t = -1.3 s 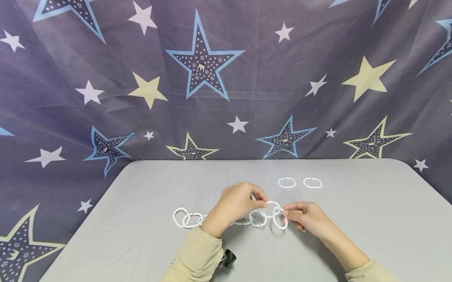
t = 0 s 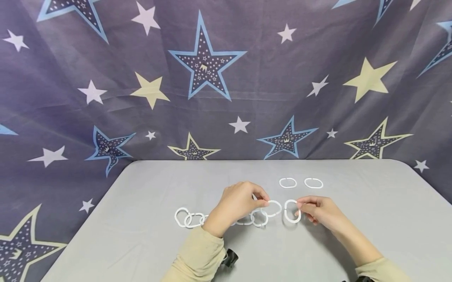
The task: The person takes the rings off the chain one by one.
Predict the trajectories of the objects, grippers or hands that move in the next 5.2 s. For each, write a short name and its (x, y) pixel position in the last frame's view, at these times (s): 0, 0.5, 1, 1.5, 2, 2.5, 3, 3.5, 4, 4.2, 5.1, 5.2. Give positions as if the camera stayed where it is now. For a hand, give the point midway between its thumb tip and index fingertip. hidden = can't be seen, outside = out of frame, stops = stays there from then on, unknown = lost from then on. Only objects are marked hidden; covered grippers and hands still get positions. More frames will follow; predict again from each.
white plastic ring: (292, 211) (303, 205) (314, 205) (325, 200) (325, 195) (320, 194) stops
right hand: (291, 204) (300, 199) (309, 196) (316, 190) (313, 188) (306, 189) (305, 191) (305, 189) (305, 187) (305, 188) (287, 193) (283, 194)

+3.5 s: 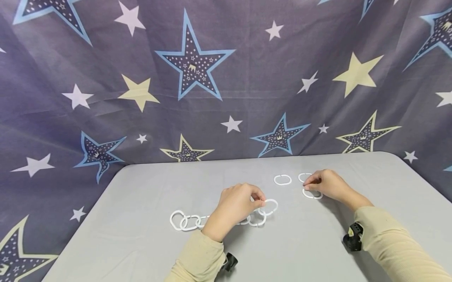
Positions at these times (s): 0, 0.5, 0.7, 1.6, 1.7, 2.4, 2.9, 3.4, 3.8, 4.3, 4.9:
white plastic ring: (268, 207) (267, 208) (267, 207) (264, 206) (264, 206) (257, 203) (255, 205) (256, 205) (255, 205) stops
left hand: (260, 202) (259, 202) (259, 201) (255, 199) (255, 199) (248, 197) (247, 200) (248, 200) (246, 199) stops
right hand: (299, 186) (299, 184) (299, 184) (281, 191) (278, 192) (258, 198) (251, 204) (249, 207) (247, 209) stops

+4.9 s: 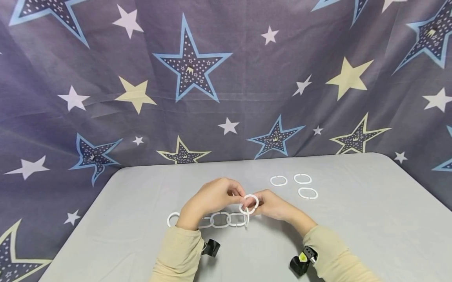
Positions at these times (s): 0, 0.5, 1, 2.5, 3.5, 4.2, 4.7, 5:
white plastic ring: (249, 204) (243, 205) (243, 207) (243, 208) (247, 209) (248, 203) (246, 196) (241, 188)
left hand: (241, 200) (235, 201) (235, 204) (233, 207) (239, 209) (240, 204) (239, 192) (235, 183)
right hand: (242, 212) (241, 206) stops

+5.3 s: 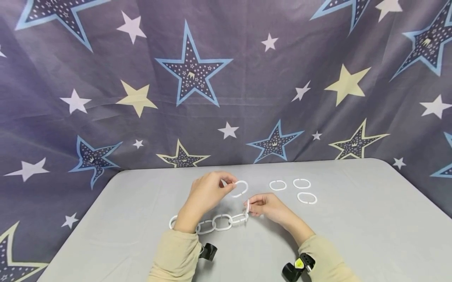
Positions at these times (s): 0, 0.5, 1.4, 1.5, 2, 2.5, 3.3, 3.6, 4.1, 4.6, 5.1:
white plastic ring: (238, 189) (234, 189) (233, 188) (232, 188) (233, 188) (238, 184) (244, 183) (249, 181) (254, 184) stops
white plastic ring chain: (213, 224) (213, 224) (213, 224) (213, 224) (214, 224) (215, 225) (218, 223) (221, 223) (224, 224) stops
left hand: (232, 184) (230, 183) (228, 182) (228, 182) (229, 181) (233, 179) (240, 177) (244, 175) (248, 179) (251, 179) (247, 183)

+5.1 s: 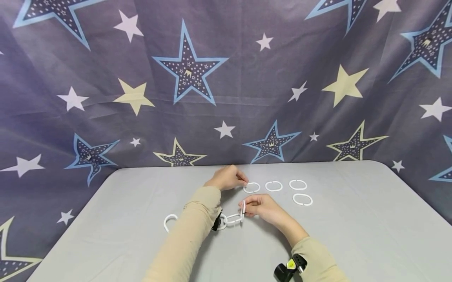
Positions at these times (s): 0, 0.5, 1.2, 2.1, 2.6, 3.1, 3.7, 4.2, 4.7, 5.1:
white plastic ring chain: (220, 222) (209, 224) (208, 224) stops
left hand: (243, 183) (233, 186) (223, 195) (224, 220) (223, 224) (223, 224) (224, 217) stops

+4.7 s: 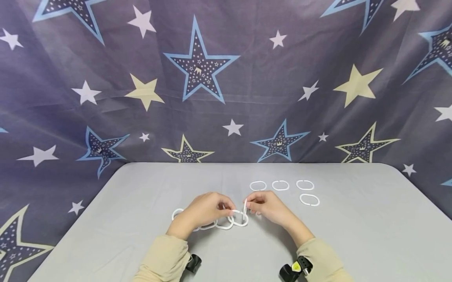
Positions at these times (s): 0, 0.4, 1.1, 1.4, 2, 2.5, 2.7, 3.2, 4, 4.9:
white plastic ring: (244, 210) (243, 210) (242, 209) (243, 209) (243, 209) (244, 208) (244, 207) (254, 201) (262, 196) (275, 196)
right hand: (241, 204) (239, 204) (240, 203) (241, 203) (242, 203) (242, 202) (242, 202) (249, 196) (259, 190) (268, 188)

